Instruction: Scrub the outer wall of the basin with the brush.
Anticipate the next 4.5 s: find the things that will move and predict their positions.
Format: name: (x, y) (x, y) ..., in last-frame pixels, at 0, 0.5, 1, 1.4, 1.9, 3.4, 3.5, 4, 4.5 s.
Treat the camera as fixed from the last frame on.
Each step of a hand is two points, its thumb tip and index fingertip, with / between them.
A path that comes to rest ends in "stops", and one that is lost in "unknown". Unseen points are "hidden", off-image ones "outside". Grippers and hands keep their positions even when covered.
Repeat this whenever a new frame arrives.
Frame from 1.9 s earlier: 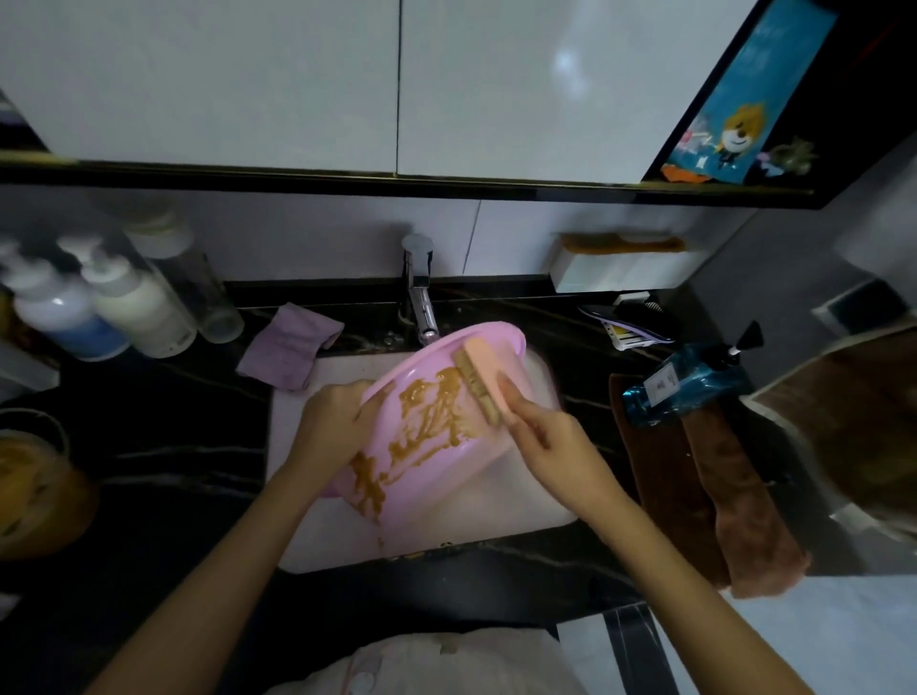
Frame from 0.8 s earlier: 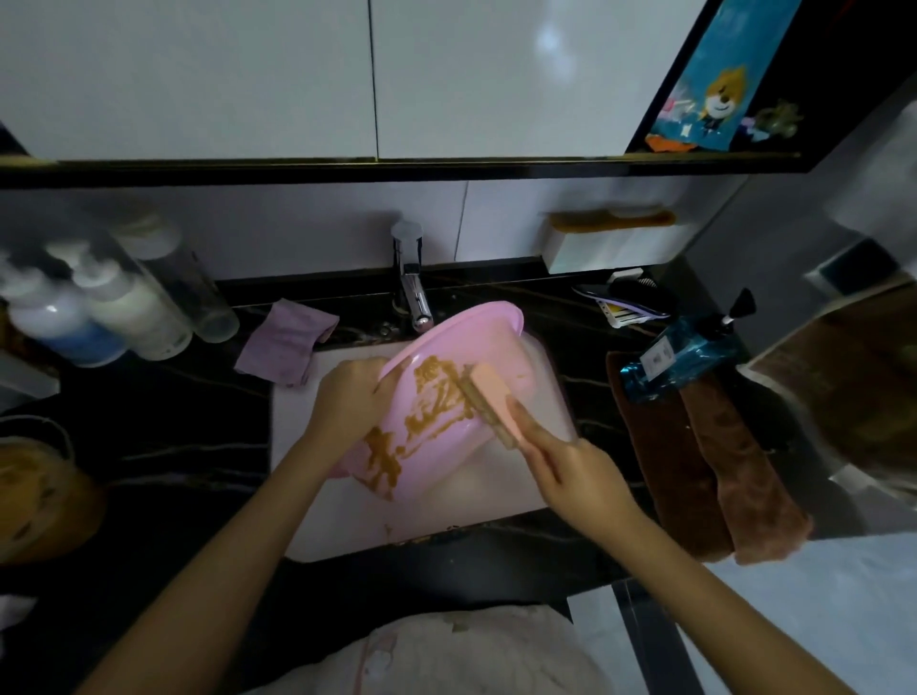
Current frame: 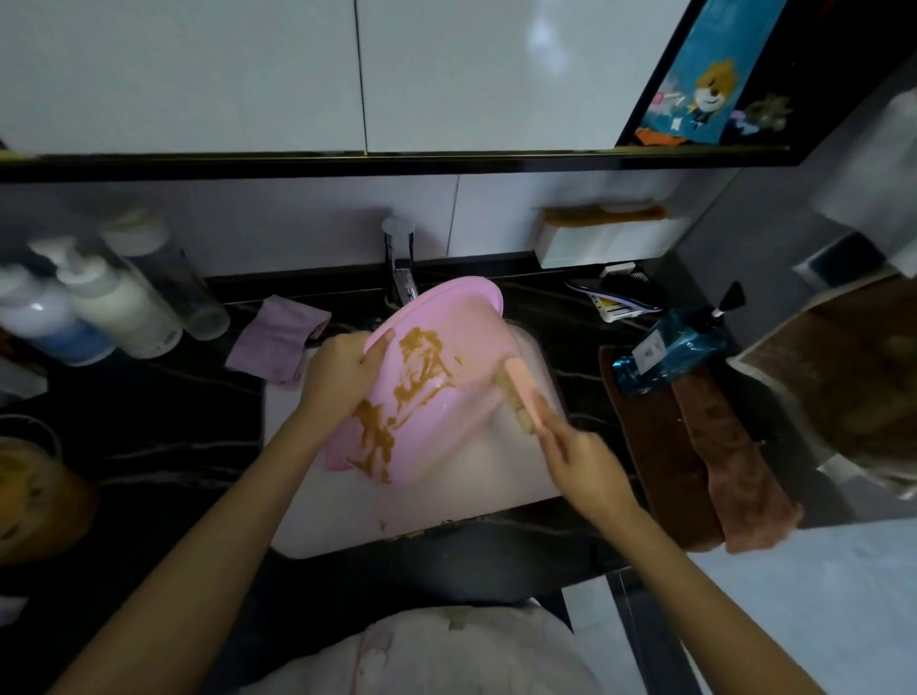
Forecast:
peach scrub brush: (534, 408) (517, 388) (509, 377) (497, 339) (461, 375) (481, 385) (526, 355) (510, 337) (440, 368)
left hand: (388, 331)/(366, 369) (388, 324)/(370, 362) (378, 323)/(365, 360) (387, 355)/(387, 359) (379, 394)/(375, 394) (393, 335)/(372, 369) (392, 333)/(371, 367) (377, 314)/(358, 356) (359, 315)/(343, 361)
right hand: (536, 428)/(534, 386) (510, 399)/(533, 369) (499, 386)/(516, 357) (494, 339)/(504, 303) (447, 398)/(468, 337) (493, 399)/(483, 358) (535, 366)/(530, 340) (511, 349)/(512, 318) (444, 384)/(444, 345)

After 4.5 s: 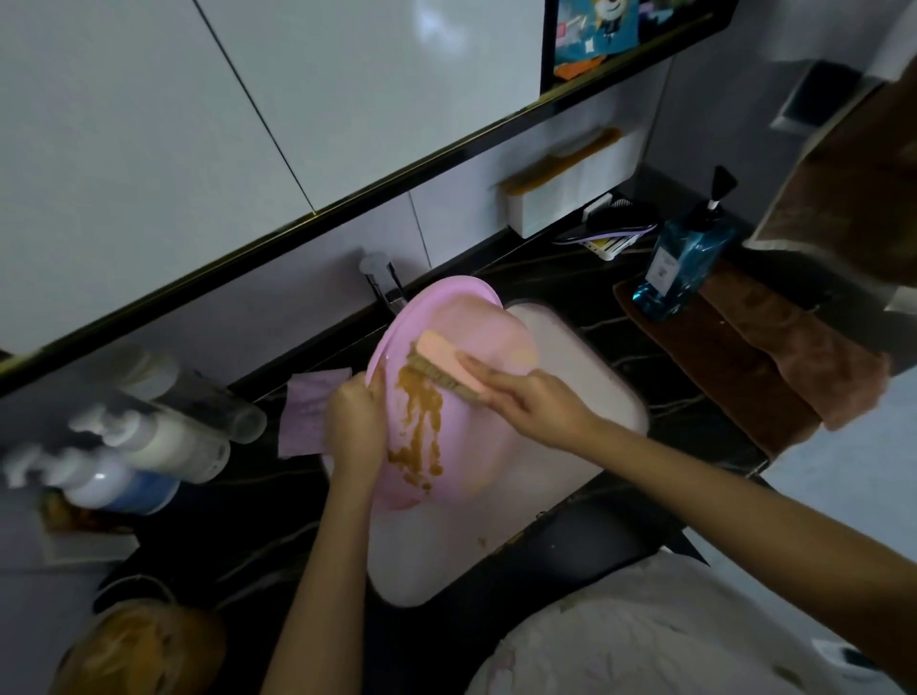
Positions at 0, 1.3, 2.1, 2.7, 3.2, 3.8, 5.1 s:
pink plastic basin: (447, 401) (450, 399) (433, 403) (447, 399) (459, 393) (465, 397) (486, 392)
peach scrub brush: (470, 377) (525, 339) (467, 347) (553, 371) (475, 366) (514, 323) (527, 322)
left hand: (375, 360)/(379, 409) (375, 376)/(385, 412) (360, 387)/(377, 427) (366, 375)/(378, 415) (398, 361)/(403, 401) (409, 370)/(412, 404) (437, 452)/(442, 450)
right hand: (480, 390)/(464, 353) (523, 337)/(520, 310) (471, 353)/(467, 312) (546, 345)/(532, 358) (479, 374)/(469, 329) (516, 326)/(513, 303) (526, 328)/(532, 295)

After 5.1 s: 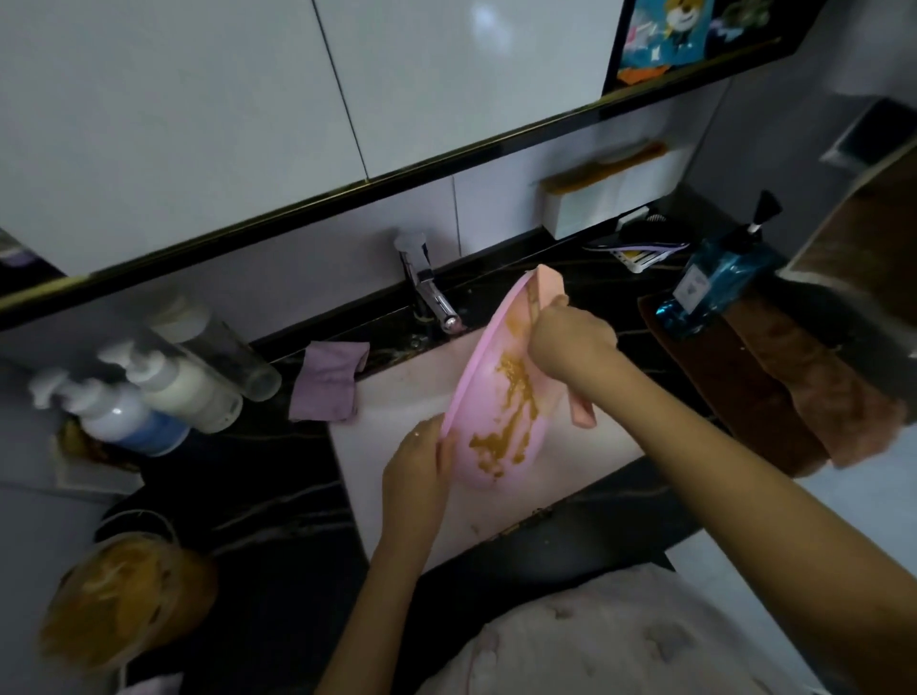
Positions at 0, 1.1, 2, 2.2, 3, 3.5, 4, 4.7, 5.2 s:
pink plastic basin: (504, 381) (448, 387) (441, 387) (472, 390) (479, 395) (475, 383) (473, 383) (470, 370) (467, 373)
peach scrub brush: (555, 318) (538, 339) (521, 353) (566, 347) (523, 343) (500, 397) (534, 354) (545, 357) (520, 390)
left hand: (450, 432)/(453, 431) (396, 337)/(388, 382) (384, 357)/(386, 402) (421, 362)/(421, 399) (440, 374)/(444, 390) (448, 356)/(461, 340) (450, 341)/(451, 343) (444, 314)/(442, 342) (440, 320)/(437, 347)
right hand: (553, 323)/(563, 293) (546, 349)/(539, 312) (524, 354)/(515, 328) (551, 349)/(556, 316) (511, 359)/(529, 335) (481, 425)/(513, 355) (527, 375)/(559, 319) (540, 374)/(573, 326) (501, 413)/(538, 355)

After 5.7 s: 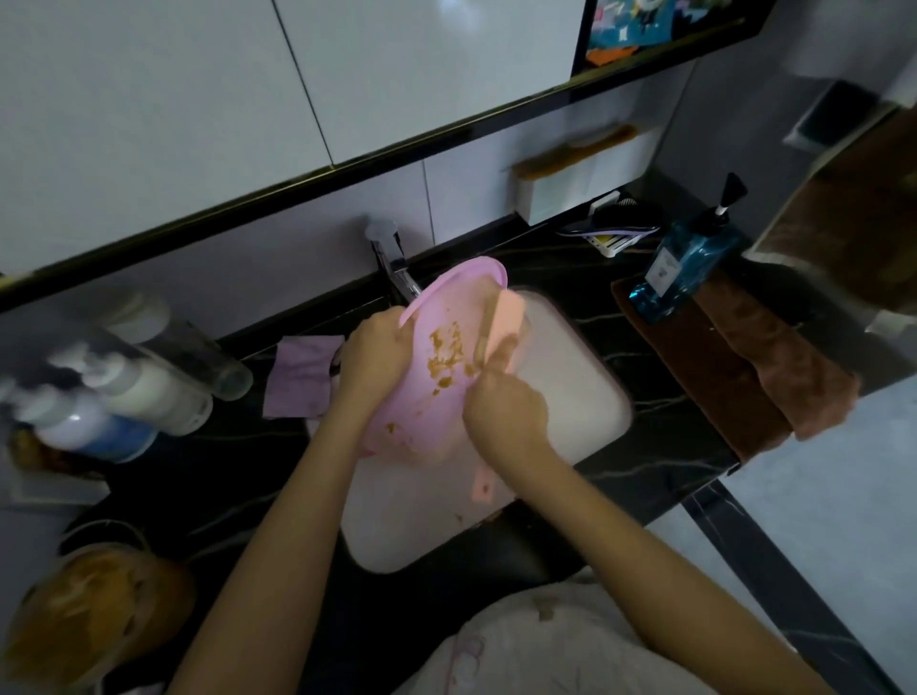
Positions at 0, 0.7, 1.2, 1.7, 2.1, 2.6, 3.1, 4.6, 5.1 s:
pink plastic basin: (440, 363) (439, 362) (453, 365) (475, 372) (461, 366) (460, 365) (454, 366) (445, 361) (447, 361)
peach scrub brush: (499, 358) (486, 395) (519, 345) (531, 406) (531, 383) (536, 326) (515, 356) (489, 360) (475, 399)
left hand: (409, 308)/(408, 337) (405, 310)/(403, 346) (380, 402)/(379, 434) (434, 354)/(432, 392) (416, 340)/(419, 374) (421, 332)/(421, 368) (413, 339)/(407, 384) (398, 328)/(399, 369) (398, 321)/(400, 359)
right hand: (485, 384)/(518, 331) (478, 431)/(499, 356) (516, 364)/(530, 301) (517, 419)/(528, 358) (515, 398)/(529, 341) (522, 331)/(549, 287) (502, 369)/(518, 310) (483, 385)/(484, 324) (494, 429)/(478, 373)

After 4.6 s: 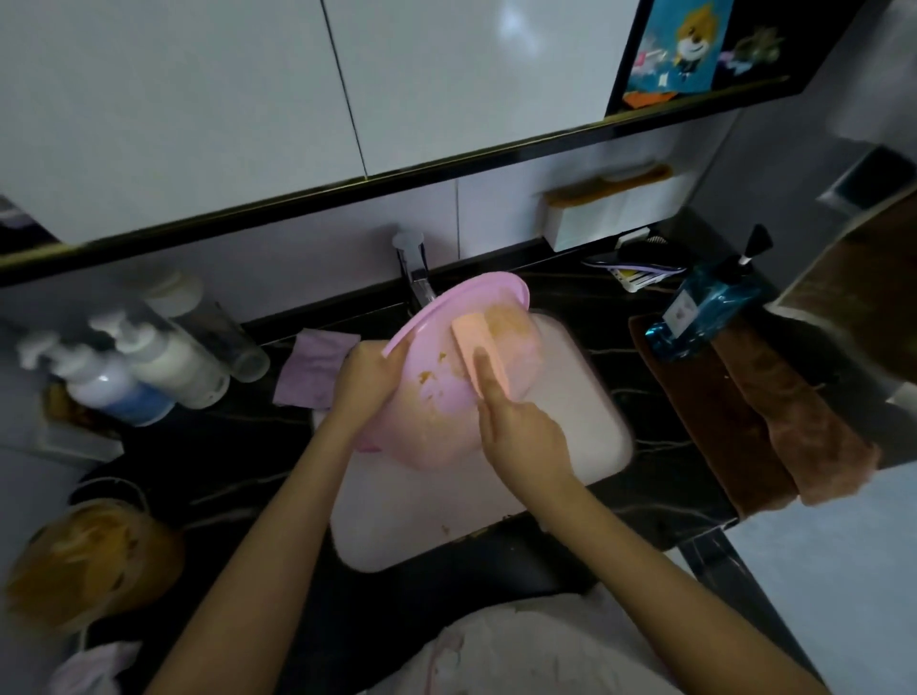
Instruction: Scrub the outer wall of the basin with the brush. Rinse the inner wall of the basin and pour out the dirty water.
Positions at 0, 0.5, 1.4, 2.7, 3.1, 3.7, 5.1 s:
pink plastic basin: (447, 370) (450, 369) (439, 362) (487, 406) (474, 445) (414, 394) (450, 443)
peach scrub brush: (487, 375) (469, 411) (465, 411) (498, 431) (609, 392) (622, 374) (384, 277)
left hand: (406, 332)/(401, 372) (407, 325)/(404, 362) (397, 317)/(398, 352) (479, 361)/(485, 383) (465, 452)/(453, 445) (379, 399)/(369, 395) (309, 400)/(350, 388)
right hand: (478, 399)/(487, 339) (483, 443)/(475, 386) (475, 427)/(466, 379) (475, 456)/(510, 394) (598, 374)/(586, 390) (619, 359)/(613, 342) (406, 276)/(404, 257)

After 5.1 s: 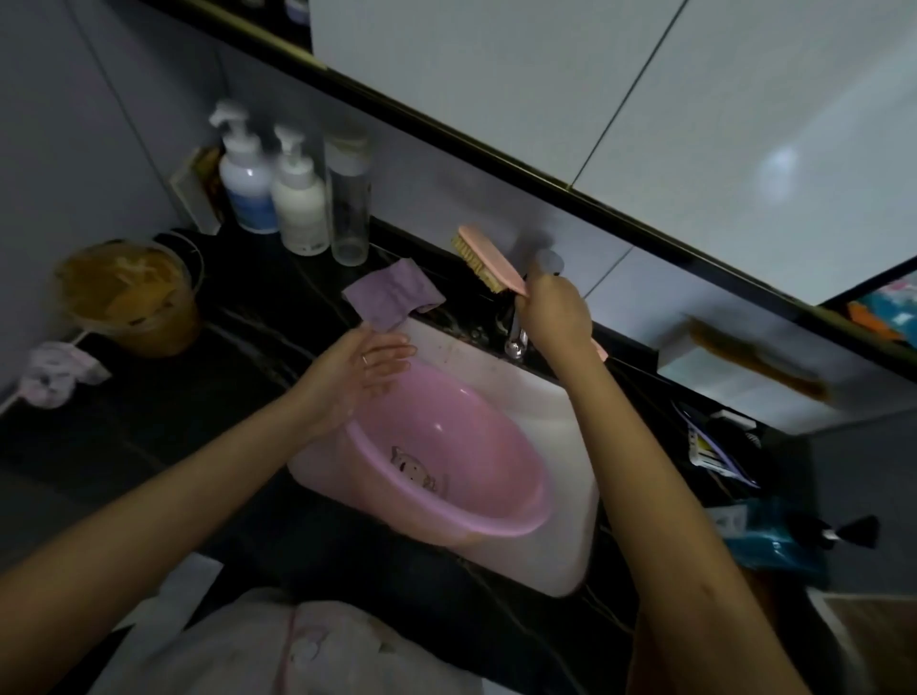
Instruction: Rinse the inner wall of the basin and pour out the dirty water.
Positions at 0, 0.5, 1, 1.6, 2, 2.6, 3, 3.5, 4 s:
peach scrub brush: (509, 277) (514, 253) (518, 275) (542, 305) (523, 273) (518, 277) (521, 281) (530, 293) (514, 260)
left hand: (374, 320)/(410, 338) (427, 321)/(461, 334) (483, 353)/(496, 359) (533, 382)/(530, 381) (530, 364)/(526, 367) (528, 362)/(521, 366) (529, 359)/(516, 361) (516, 375)/(515, 385) (509, 369)/(508, 373)
right hand: (526, 290)/(537, 275) (534, 275)/(539, 267) (531, 288)/(552, 244) (554, 327)/(581, 268) (547, 285)/(548, 250) (541, 298)/(545, 263) (537, 303)/(545, 261) (537, 313)/(567, 259) (548, 286)/(550, 248)

